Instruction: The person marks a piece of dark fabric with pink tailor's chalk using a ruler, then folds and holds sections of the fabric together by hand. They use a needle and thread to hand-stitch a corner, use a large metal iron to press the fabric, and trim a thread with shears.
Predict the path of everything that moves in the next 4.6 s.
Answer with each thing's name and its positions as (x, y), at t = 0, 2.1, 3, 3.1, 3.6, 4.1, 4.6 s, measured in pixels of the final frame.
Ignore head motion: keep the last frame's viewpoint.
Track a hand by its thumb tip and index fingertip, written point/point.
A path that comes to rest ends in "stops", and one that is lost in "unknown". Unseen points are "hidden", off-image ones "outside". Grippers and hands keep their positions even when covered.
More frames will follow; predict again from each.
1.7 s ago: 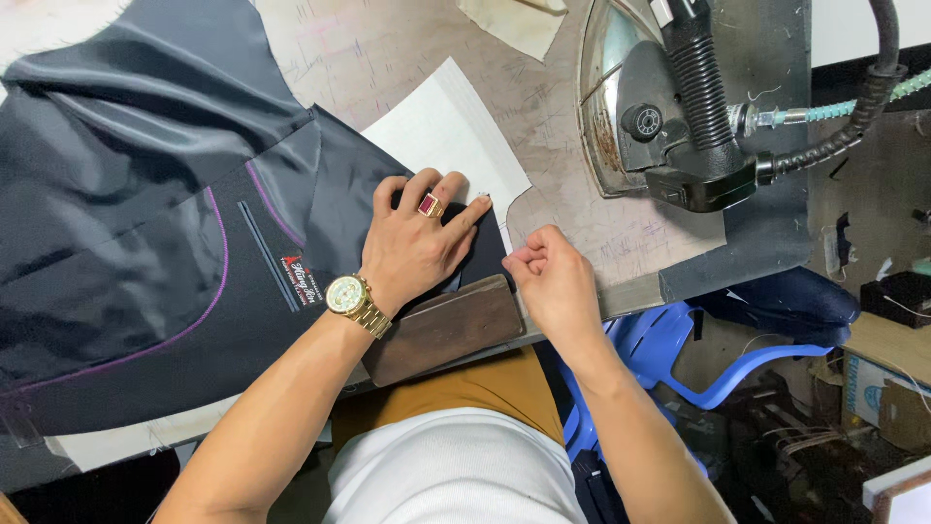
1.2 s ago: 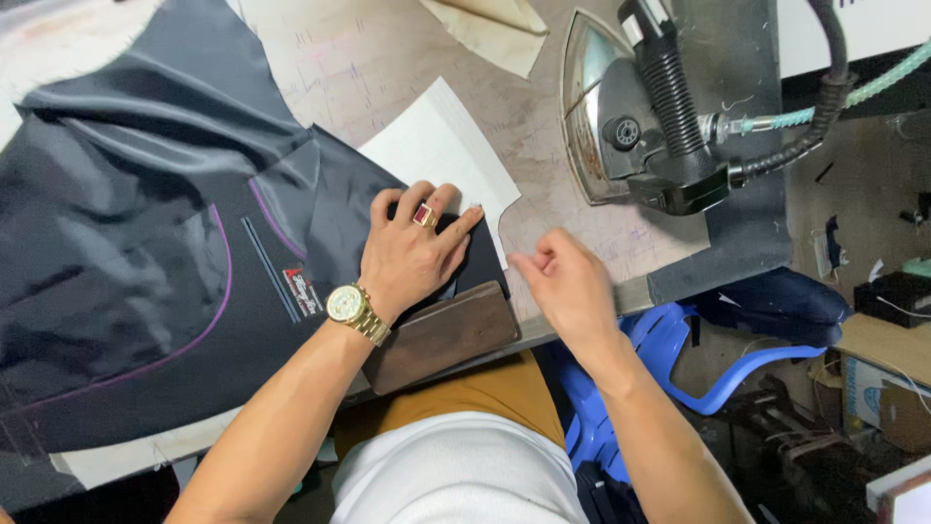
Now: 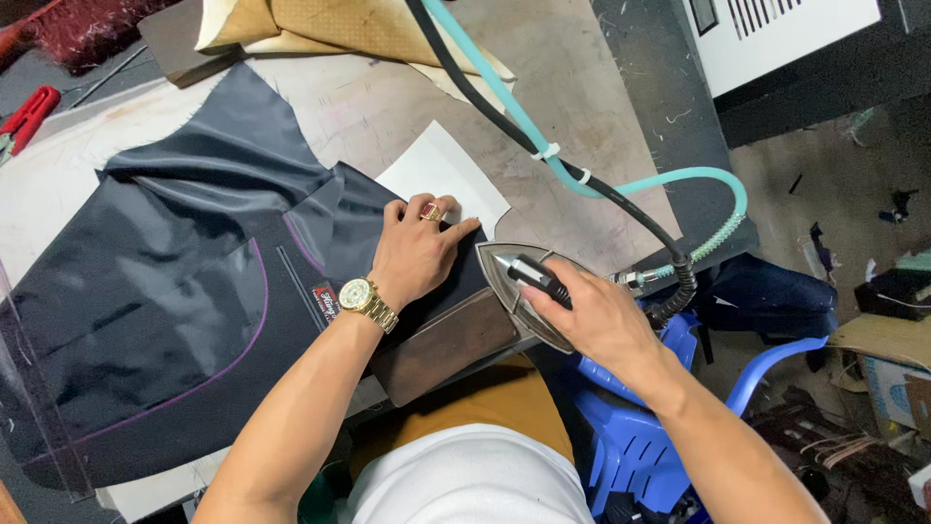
metal steam iron: (550, 295) outside stops
brown wooden pressing block: (444, 346) (510, 255) (473, 279) (469, 282) (444, 298) (444, 298) (554, 211)
needle with white thread: hidden hidden hidden hidden outside (79, 456) (321, 335)
left hand: (452, 241)/(471, 226) (545, 272)/(499, 247) (36, 504)/(46, 501) outside/(1, 520) outside outside (362, 315)/(362, 307)

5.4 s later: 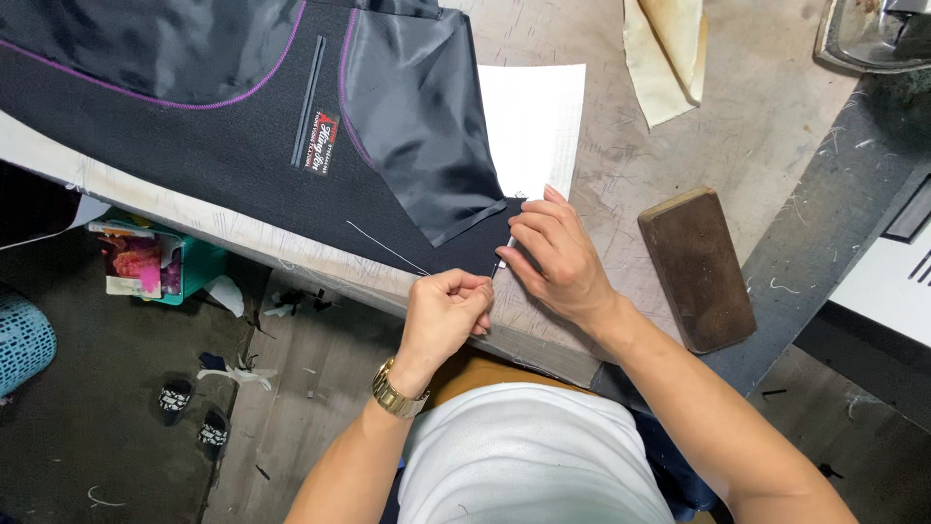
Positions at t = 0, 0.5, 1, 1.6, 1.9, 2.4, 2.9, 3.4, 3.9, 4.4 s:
left hand: (490, 291)/(493, 287) (487, 288)/(490, 286) (485, 288)/(490, 289) (486, 284)/(492, 281) (486, 279)/(492, 275) (488, 267)/(498, 265) (487, 276)/(495, 275) (490, 273)/(500, 272) (489, 280)/(495, 270) (488, 281)/(496, 273)
right hand: (495, 244)/(508, 231) (496, 244)/(507, 230) (496, 245)/(507, 231) (497, 245)/(507, 228) (496, 244)/(505, 229) (502, 245)/(507, 229) (505, 252)/(525, 245) (503, 253)/(520, 244) (504, 251)/(521, 237) (502, 260)/(516, 244)

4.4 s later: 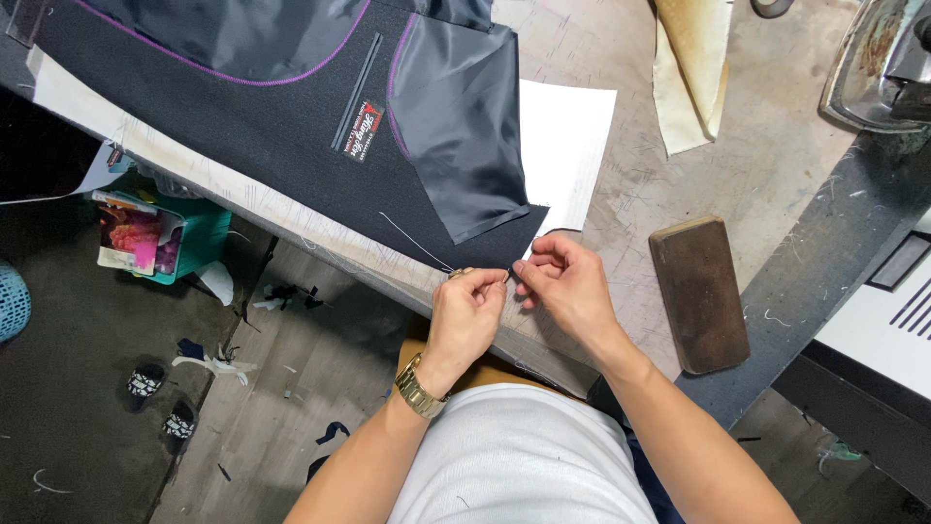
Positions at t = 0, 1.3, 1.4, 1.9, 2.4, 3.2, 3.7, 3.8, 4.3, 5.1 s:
needle with white thread: (438, 261) (434, 254) (433, 255) (501, 251) (445, 245) (503, 263) stops
left hand: (499, 284)/(508, 278) (501, 274)/(502, 273) (502, 270)/(503, 268) (486, 212)/(490, 217) (331, 201)/(337, 204) (507, 257)/(513, 261) (487, 256)/(496, 250) (492, 268)/(499, 259) (507, 277)/(510, 278) (504, 280)/(508, 279)
right hand: (514, 266)/(528, 253) (520, 252)/(537, 241) (518, 253)/(534, 242) (516, 258)/(532, 241) (513, 259)/(529, 243) (534, 238)/(540, 241) (523, 246)/(534, 245) stops

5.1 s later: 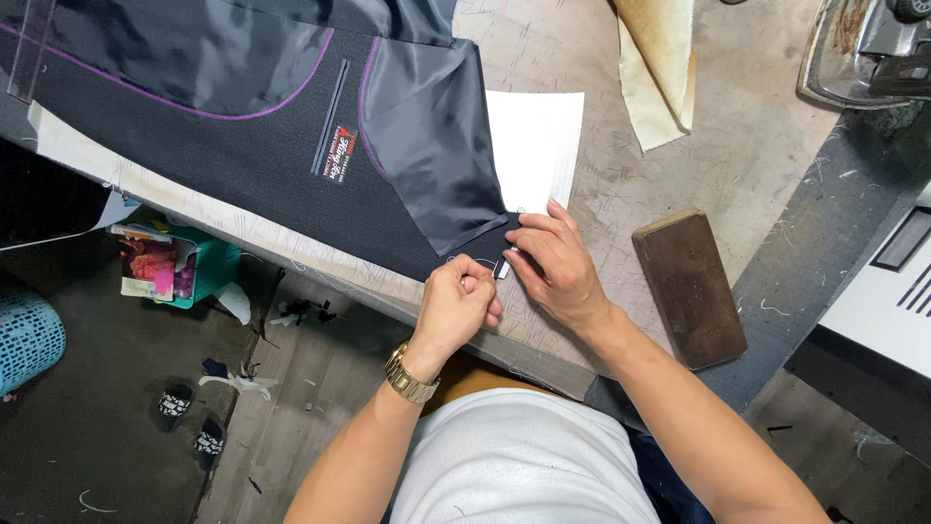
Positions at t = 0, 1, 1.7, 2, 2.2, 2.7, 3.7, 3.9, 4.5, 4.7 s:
needle with white thread: (484, 263) (488, 261) (479, 256) (492, 257) (510, 243) (450, 233) (471, 234) (475, 242) (463, 242) (461, 236)
left hand: (489, 283)/(495, 282) (494, 274)/(499, 274) (486, 270)/(490, 274) (491, 261)/(495, 256) (507, 245)/(507, 244) (356, 188)/(360, 191) (481, 251)/(487, 246) (488, 260)/(490, 259) (498, 260)/(494, 264) (500, 259)/(496, 260)
right hand: (503, 249)/(510, 244) (509, 247)/(528, 246) (511, 243)/(533, 237) (511, 245)/(530, 238) (512, 242)/(531, 232) (511, 244)/(528, 235) (512, 237)/(515, 239) (513, 237)/(518, 240) (528, 231)/(524, 232) (557, 205)/(605, 178)

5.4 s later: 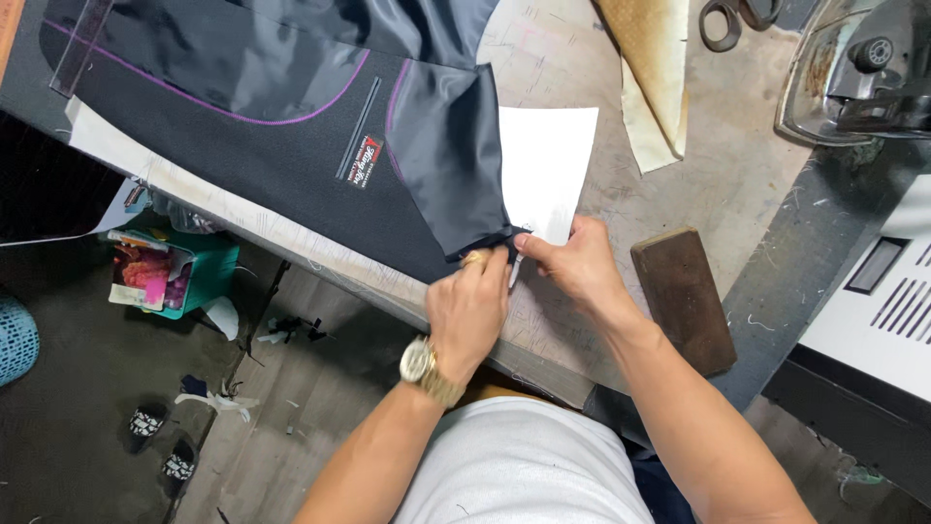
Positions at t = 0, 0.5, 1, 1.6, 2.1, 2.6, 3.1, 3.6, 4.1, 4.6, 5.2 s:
dark jacket panel with purple piping: (327, 105) (335, 135) (349, 159) (350, 157) (354, 158) (351, 157) (351, 149) (351, 150) (352, 151) (349, 155) (331, 147)
needle with white thread: (487, 249) (473, 290) (482, 305) (497, 321) (435, 352) (420, 315) hidden hidden hidden hidden hidden
left hand: (506, 273)/(506, 254) (507, 317)/(525, 343) (478, 344)/(484, 354) (415, 326)/(424, 333) (418, 344)/(423, 346) (423, 323)/(430, 316) (461, 311)/(474, 320) (493, 311)/(502, 329) (506, 302)/(510, 324) (510, 315)/(512, 326) (505, 321)/(512, 328)
right hand: (515, 239)/(533, 241) (510, 289)/(529, 288) (507, 305)/(521, 301) (504, 294)/(508, 292) (509, 296)/(514, 289) (502, 299)/(510, 292) (506, 305)/(514, 293) (505, 311)/(514, 304) (510, 304)/(512, 312) (508, 307)/(516, 302) (506, 281)/(513, 276)

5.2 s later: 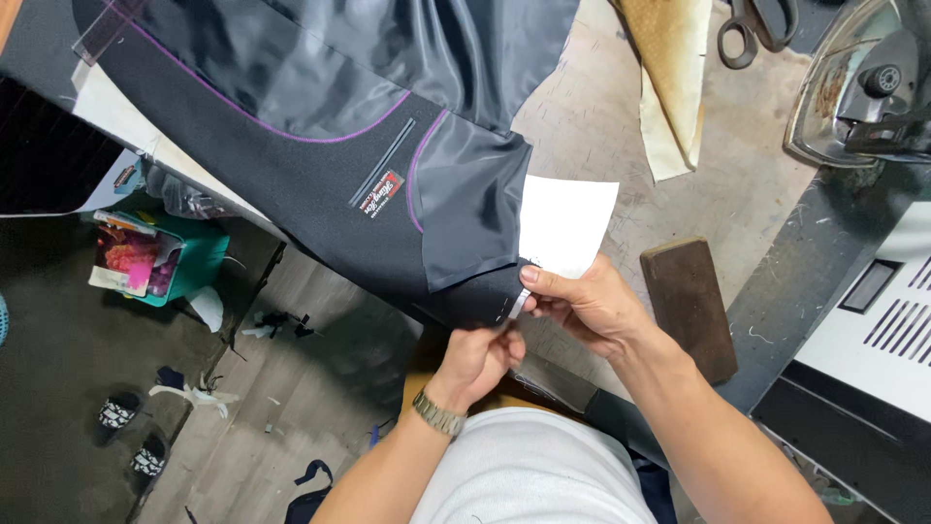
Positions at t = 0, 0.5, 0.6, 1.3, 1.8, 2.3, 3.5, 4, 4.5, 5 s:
needle with white thread: hidden hidden hidden hidden hidden hidden (517, 315) (493, 321) (489, 325) (456, 332)
left hand: (507, 318)/(514, 325) (492, 280)/(497, 284) (495, 288)/(504, 285) (481, 314)/(488, 305) (470, 322)/(475, 311) (452, 331)/(454, 319) (514, 319)/(515, 315) (467, 310)/(472, 317) (468, 302)/(470, 305) (398, 305)/(401, 307)
right hand: (518, 274)/(523, 269) (521, 271)/(527, 268) (519, 272)/(527, 268) (520, 275)/(528, 273) (519, 279)/(529, 276) (519, 284)/(528, 276) (514, 307)/(523, 308) (513, 306)/(523, 305) (513, 313)/(520, 326) (514, 313)/(519, 326)

